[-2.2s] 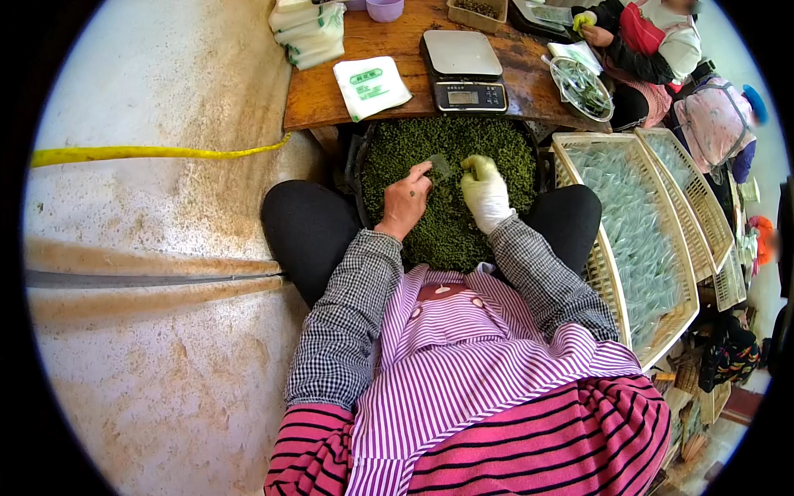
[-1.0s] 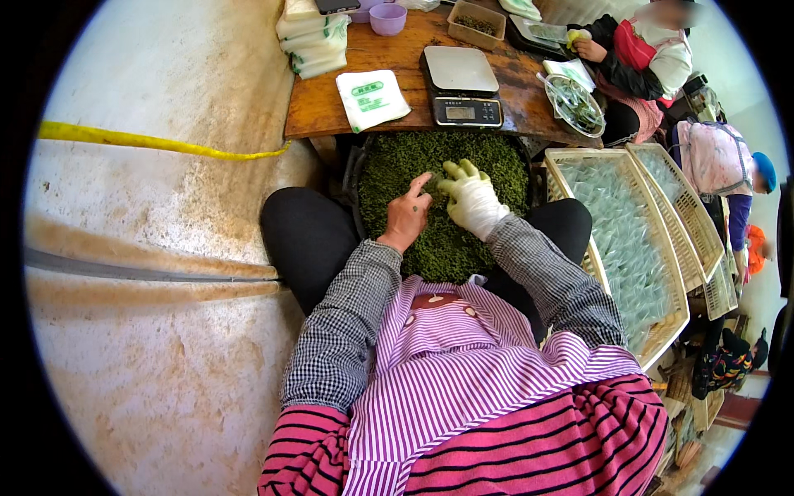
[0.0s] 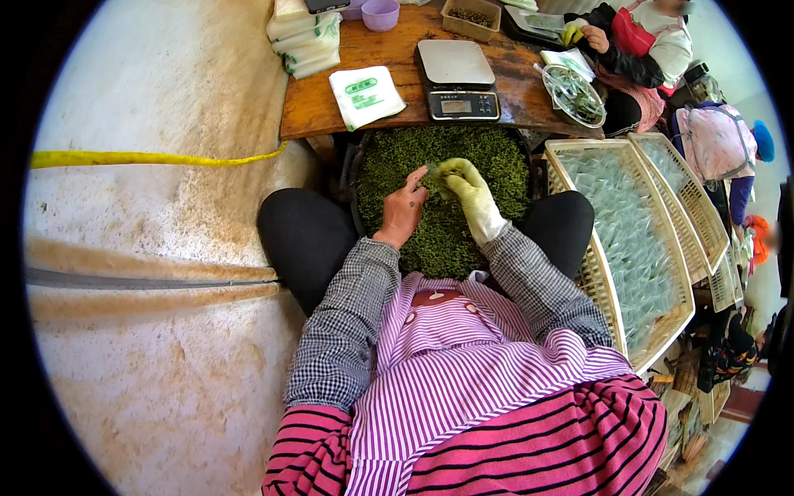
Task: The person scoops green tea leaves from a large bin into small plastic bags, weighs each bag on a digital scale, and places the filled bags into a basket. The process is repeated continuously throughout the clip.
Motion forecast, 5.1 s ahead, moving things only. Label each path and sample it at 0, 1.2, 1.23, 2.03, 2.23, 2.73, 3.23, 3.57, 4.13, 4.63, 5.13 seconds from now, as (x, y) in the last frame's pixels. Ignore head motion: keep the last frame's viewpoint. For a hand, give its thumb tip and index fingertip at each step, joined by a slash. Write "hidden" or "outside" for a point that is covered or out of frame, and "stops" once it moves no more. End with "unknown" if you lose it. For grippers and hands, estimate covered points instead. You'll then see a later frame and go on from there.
small clear plastic bag: (434, 182) (453, 71) stops
left hand: (418, 196)/(419, 197) (433, 237)/(437, 219) (431, 246)/(437, 226) (434, 228)/(436, 216) (449, 232)/(457, 221) (453, 247)/(458, 224) (426, 221)/(426, 208) (433, 188)/(430, 180) (447, 97)/(448, 102) (449, 139)/(454, 137) (431, 180)/(429, 177)
right hand: (450, 181)/(444, 171) (474, 81)/(480, 65) (476, 95)/(482, 79) (481, 184)/(486, 166) (498, 160)/(513, 151) (419, 194)/(425, 174) (444, 178)/(452, 169) (471, 159)/(469, 159) (457, 87)/(458, 77) (461, 189)/(466, 177) (463, 186)/(466, 181)

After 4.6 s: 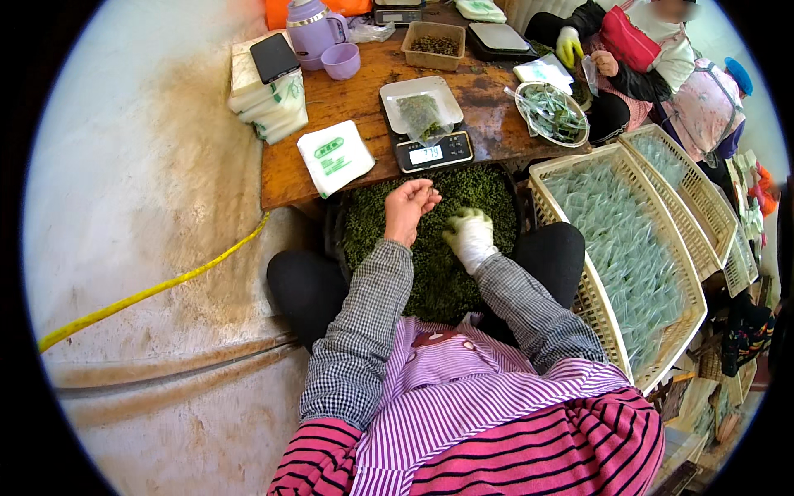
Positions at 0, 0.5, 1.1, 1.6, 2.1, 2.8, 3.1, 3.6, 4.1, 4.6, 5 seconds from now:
small clear plastic bag: (422, 115) (422, 115) (422, 115) (422, 115) (422, 115) (422, 115) (422, 115) (437, 184) (453, 236) (484, 235) (503, 242)
left hand: (425, 187)/(431, 184) (413, 230)/(413, 225) (414, 178)/(423, 180) (404, 158)/(427, 160) (416, 184)/(421, 181) (409, 168)/(420, 165) (405, 211)/(403, 192) (431, 179)/(431, 173) (450, 222)/(453, 220) (492, 228)/(497, 228) (527, 237)/(525, 248)
right hand: (447, 232)/(451, 219) (447, 231)/(450, 225) (441, 161)/(445, 147) (440, 172)/(443, 164) (456, 186)/(453, 170) (456, 193)/(448, 180) (462, 168)/(468, 143) (449, 176)/(451, 172) (475, 250)/(470, 234) (495, 271)/(491, 247) (496, 270)/(499, 262)

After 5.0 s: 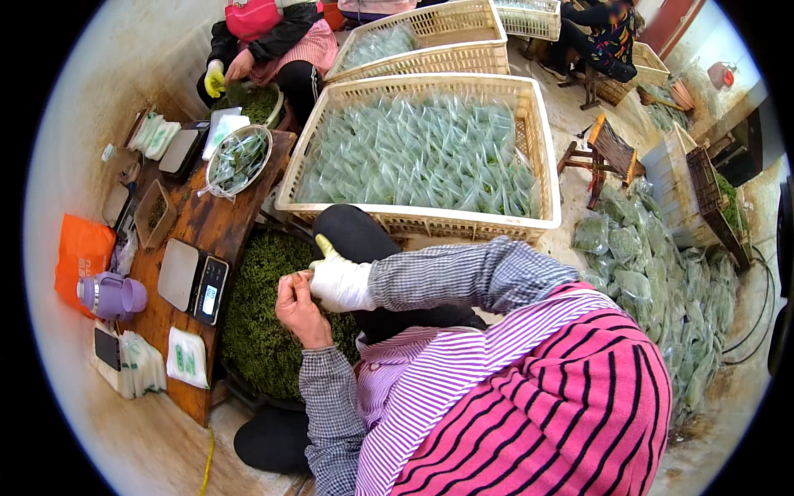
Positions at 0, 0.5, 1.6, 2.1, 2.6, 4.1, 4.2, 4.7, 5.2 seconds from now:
small clear plastic bag: (308, 280) (384, 175) hidden hidden hidden hidden hidden hidden hidden
small clear plastic bag: (187, 357) (187, 357) (187, 357) (262, 342) (306, 361) (270, 340) (269, 344) (263, 351) (259, 349)
left hand: (296, 272)/(308, 277) (369, 157)/(378, 155) (197, 350)/(195, 359) (249, 349)/(254, 352) (286, 365)/(278, 370) (275, 354)/(274, 352) (279, 353)/(277, 352) (279, 351)/(278, 352) (273, 354)/(271, 350)
right hand: (326, 302)/(322, 293) (384, 180)/(379, 139) (453, 122)/(456, 107) (264, 342)/(265, 337) (274, 335)/(270, 316) (260, 335)/(255, 325) (271, 332)/(266, 325) (279, 333)/(280, 327) (264, 330)/(270, 320)

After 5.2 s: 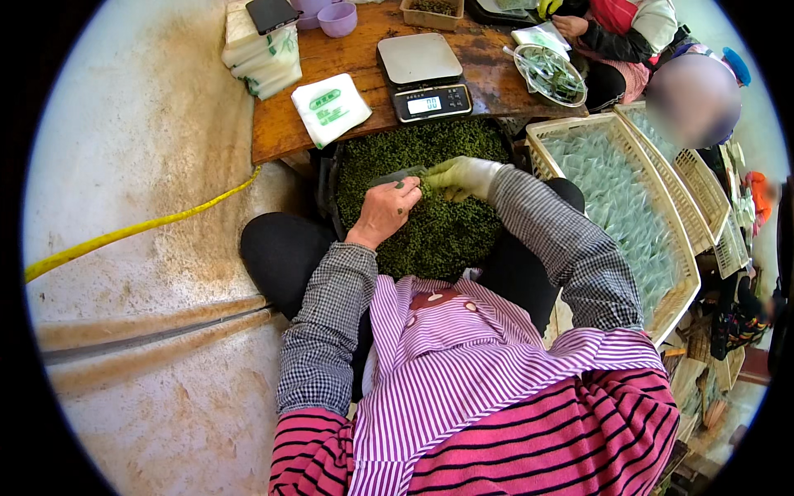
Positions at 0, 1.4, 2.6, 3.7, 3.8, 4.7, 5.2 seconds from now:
small clear plastic bag: (399, 181) (409, 184) (416, 188) (419, 68) stops
left hand: (409, 199)/(415, 195) (414, 199)/(411, 197) (421, 207)/(426, 203) (407, 140)/(404, 136) (409, 128)/(405, 126) (418, 94)/(419, 103) (428, 101)/(448, 114)
right hand: (424, 176)/(428, 175) (435, 189)/(427, 152) (437, 184)/(437, 159) (453, 177)/(450, 160) (452, 151)/(452, 137) (430, 84)/(434, 77) (461, 127)/(457, 126)

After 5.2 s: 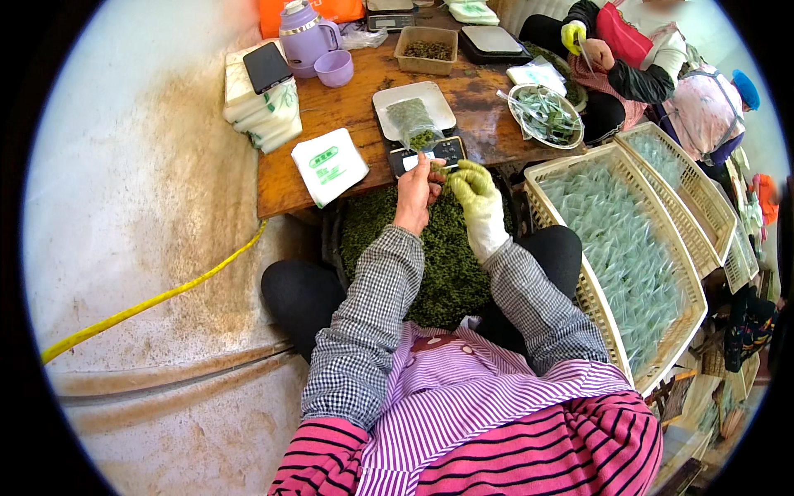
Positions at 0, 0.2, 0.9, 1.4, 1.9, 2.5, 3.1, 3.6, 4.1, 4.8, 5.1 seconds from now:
small clear plastic bag: (413, 122) (413, 122) (413, 122) (413, 122) (413, 122) (413, 122) (413, 122) (413, 122) (434, 223) (461, 249) (516, 240)
left hand: (423, 157)/(443, 167) (443, 203)/(445, 202) (426, 233)/(412, 215) (417, 138)/(424, 142) (423, 163)/(440, 175) (424, 221)/(427, 214) (420, 150)/(427, 153) (424, 174)/(427, 179) (423, 219)/(425, 210) (461, 229)/(466, 236) (521, 216)/(523, 222)
right hand: (455, 182)/(452, 181) (457, 214)/(458, 207) (446, 203)/(448, 184) (434, 151)/(434, 140) (448, 196)/(450, 186) (445, 223)/(445, 210) (434, 157)/(433, 141) (444, 167)/(453, 150) (449, 214)/(444, 208) (457, 272)/(452, 262) (510, 265)/(509, 238)

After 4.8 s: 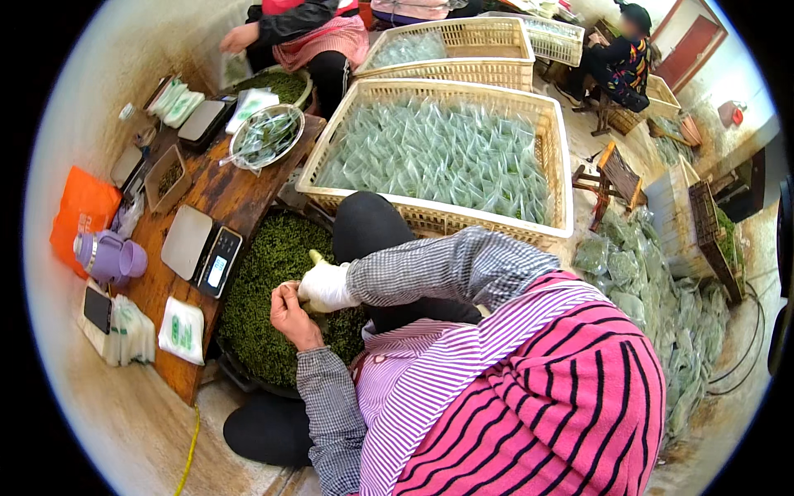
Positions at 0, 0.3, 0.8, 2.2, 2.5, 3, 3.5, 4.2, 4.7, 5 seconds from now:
small clear plastic bag: (301, 294) (318, 251) (403, 170) hidden hidden hidden hidden hidden hidden hidden
small clear plastic bag: (182, 330) (182, 330) (182, 330) (182, 330) (179, 331) (281, 335) (256, 355) (269, 323) stops
left hand: (281, 285)/(291, 285) (296, 237)/(305, 237) (391, 148)/(400, 147) (195, 328)/(190, 337) (192, 323)/(192, 329) (305, 330)/(286, 329) (242, 357)/(239, 366) (271, 334)/(275, 332) (277, 336)/(278, 334) (280, 333)/(279, 331)
right hand: (314, 312)/(308, 307) (331, 273)/(312, 256) (403, 178)/(399, 139) (396, 158)/(391, 139) (284, 265)/(272, 253) (303, 317)/(304, 313) (285, 329)/(265, 297) (246, 307)/(238, 280) (273, 310)/(243, 297) (281, 320)/(264, 299)

